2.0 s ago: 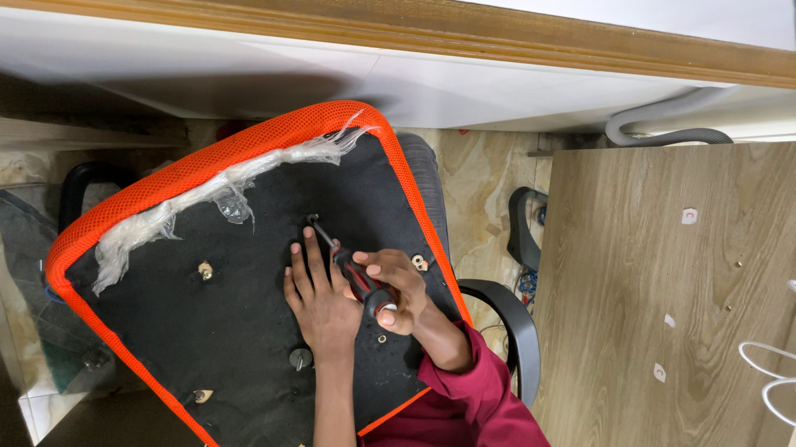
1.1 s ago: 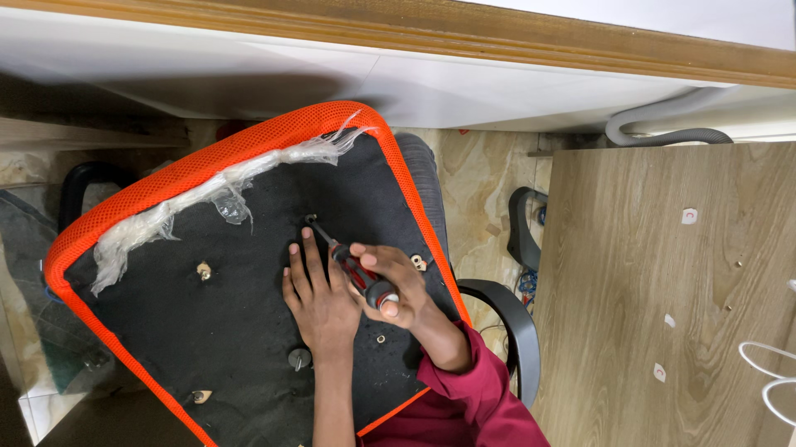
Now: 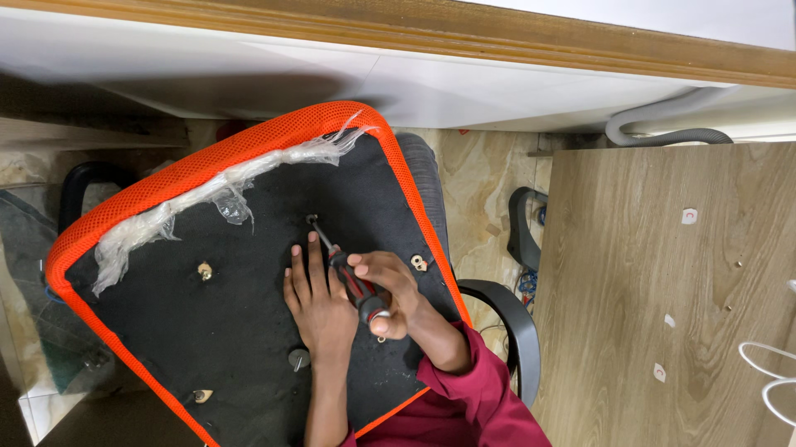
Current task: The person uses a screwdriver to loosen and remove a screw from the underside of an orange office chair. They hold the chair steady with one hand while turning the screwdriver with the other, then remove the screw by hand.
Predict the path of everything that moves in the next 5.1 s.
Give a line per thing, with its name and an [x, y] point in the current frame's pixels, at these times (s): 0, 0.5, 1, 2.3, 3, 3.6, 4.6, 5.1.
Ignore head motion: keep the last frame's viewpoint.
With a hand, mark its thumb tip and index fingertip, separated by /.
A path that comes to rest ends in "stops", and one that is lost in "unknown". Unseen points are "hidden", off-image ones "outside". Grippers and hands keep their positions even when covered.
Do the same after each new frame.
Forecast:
red and black screwdriver: [352, 279] [356, 274] [352, 274] [359, 271] [394, 262] [410, 259] [414, 258] [419, 257]
orange chair seat with black underside: [256, 286] [253, 288] [252, 288] [257, 285] [282, 277] [292, 274] stops
left hand: [347, 271]/[331, 256] [345, 273]/[332, 257] [339, 275]/[330, 261] [350, 273]/[337, 254] [370, 270]/[364, 243] [380, 272]/[374, 245] stops
right hand: [371, 318]/[362, 267] [358, 296]/[394, 307] [377, 308]/[358, 262] [356, 287]/[385, 294] [385, 272]/[419, 279] [405, 267]/[445, 304] [410, 269]/[458, 295] [415, 269]/[468, 290]

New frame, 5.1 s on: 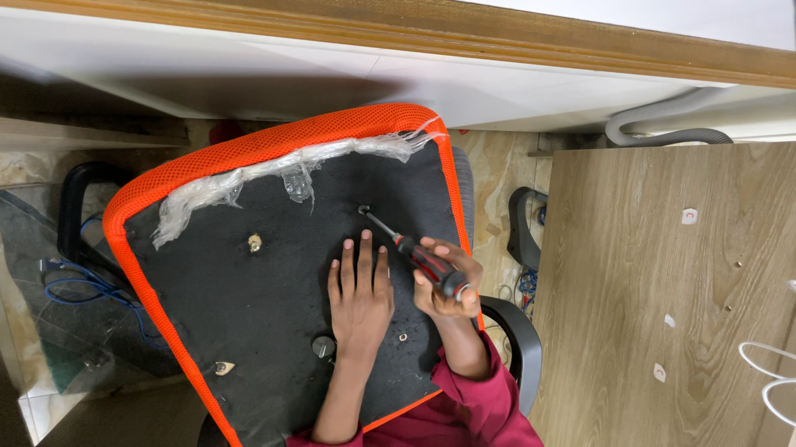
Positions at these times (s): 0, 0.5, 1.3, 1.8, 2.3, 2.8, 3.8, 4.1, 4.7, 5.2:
orange chair seat with black underside: [296, 274] [307, 272] stops
right hand: [416, 270]/[469, 290] [427, 274]/[469, 308] [431, 274]/[479, 304] [432, 274]/[481, 306] [428, 272]/[471, 312] [423, 279]/[468, 302] [423, 278]/[466, 313] [430, 275]/[475, 307] [434, 276]/[486, 301] [428, 281]/[477, 313]

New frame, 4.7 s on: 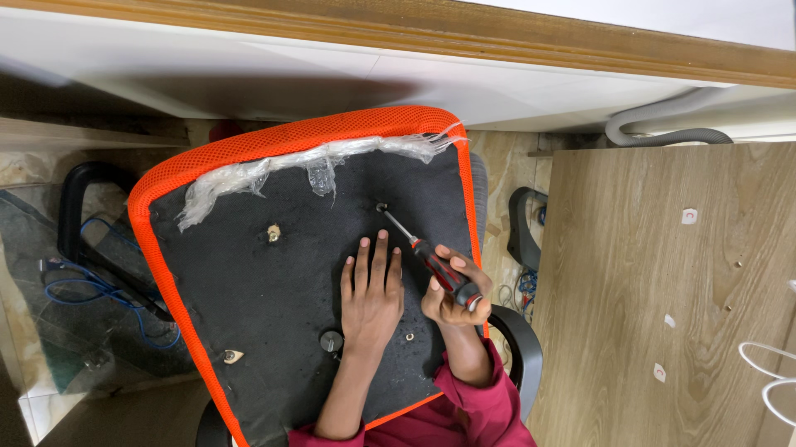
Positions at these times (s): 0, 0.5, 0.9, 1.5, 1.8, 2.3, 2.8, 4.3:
red and black screwdriver: [433, 261] [428, 264] [429, 264] [429, 262] [431, 261] [436, 267] [438, 271] [419, 251]
right hand: [435, 276]/[487, 301] [429, 281]/[477, 313] [426, 279]/[473, 311] [431, 272]/[474, 310] [433, 273]/[475, 307] [436, 281]/[482, 312] [442, 287]/[489, 322] [423, 263]/[455, 274]

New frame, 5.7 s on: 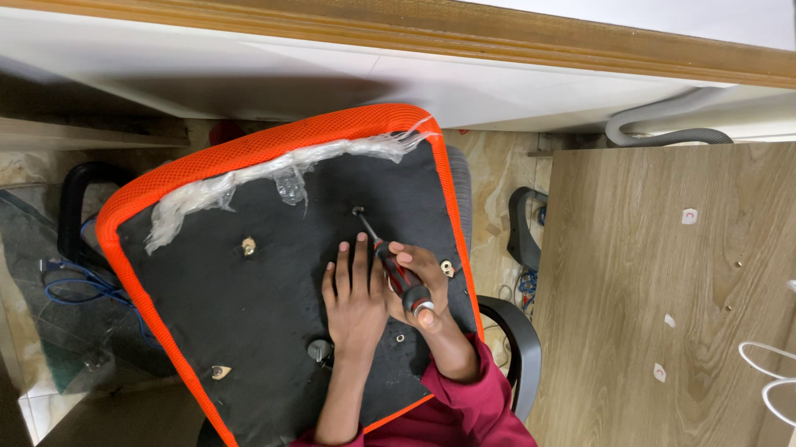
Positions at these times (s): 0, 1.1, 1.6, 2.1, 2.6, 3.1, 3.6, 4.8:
red and black screwdriver: [394, 268] [368, 274] [377, 258] [360, 240] [371, 256] [359, 270] stops
orange chair seat with black underside: [291, 277] [267, 284] [267, 283] [264, 283] [275, 280] stops
left hand: [382, 273]/[372, 252] [358, 280]/[350, 265] [362, 261]/[351, 241] [357, 262]/[345, 244] [367, 258]/[354, 242] [373, 272]/[354, 254] stops
right hand: [383, 268]/[421, 303] [387, 313]/[379, 264] [382, 275]/[406, 253] [351, 245]/[396, 250] [348, 263]/[391, 285] [380, 308]/[368, 253] [372, 305]/[364, 254] [369, 303]/[365, 251]

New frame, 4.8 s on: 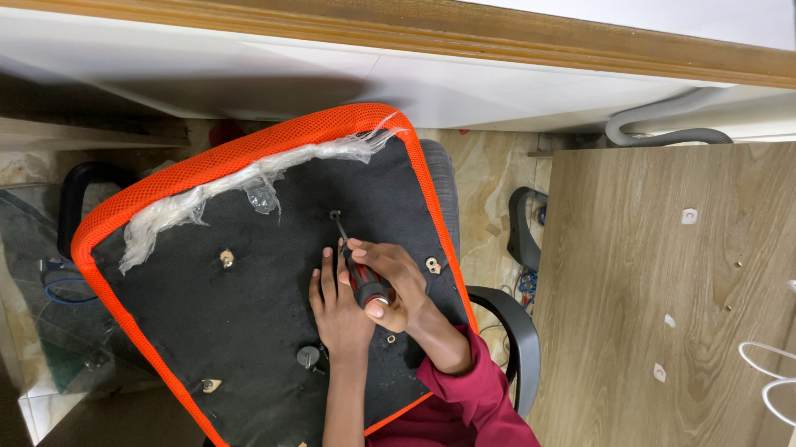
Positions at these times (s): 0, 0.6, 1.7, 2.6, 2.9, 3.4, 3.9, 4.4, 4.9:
right hand: [368, 303]/[365, 251] [362, 313]/[359, 259] [370, 322]/[373, 316] [369, 322]/[356, 264] [350, 325]/[341, 270] [372, 308]/[363, 260] [372, 308]/[372, 264] [333, 293]/[367, 317] [358, 303]/[379, 302]

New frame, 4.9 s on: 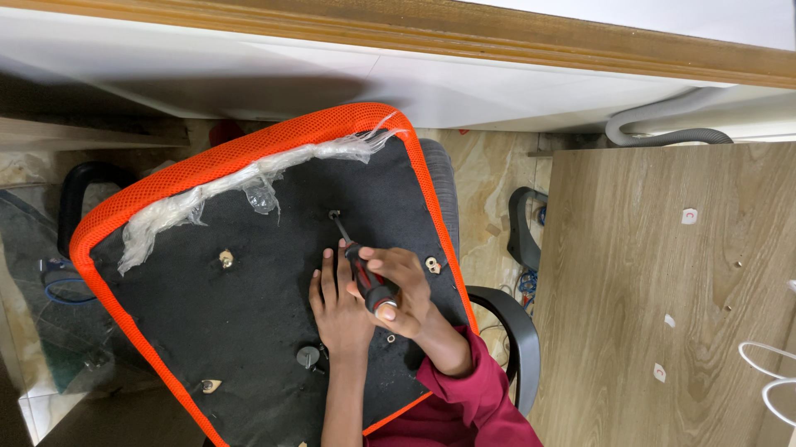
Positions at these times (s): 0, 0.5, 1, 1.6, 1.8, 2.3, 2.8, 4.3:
red and black screwdriver: [363, 269] [361, 273] [356, 272] [358, 271] [359, 272] [356, 275] [360, 282] [386, 274]
left hand: [371, 273]/[352, 250] [372, 272]/[351, 251] [374, 273]/[350, 250] [372, 273]/[352, 252] [370, 271]/[351, 252] [370, 276]/[350, 253] [374, 280]/[357, 254] [370, 288]/[365, 268]
right hand: [357, 302]/[378, 301] [377, 325]/[374, 301] [368, 312]/[361, 266] [372, 312]/[370, 272] [352, 292]/[377, 311] [371, 323]/[365, 270] [378, 333]/[364, 281] [380, 295]/[414, 305]

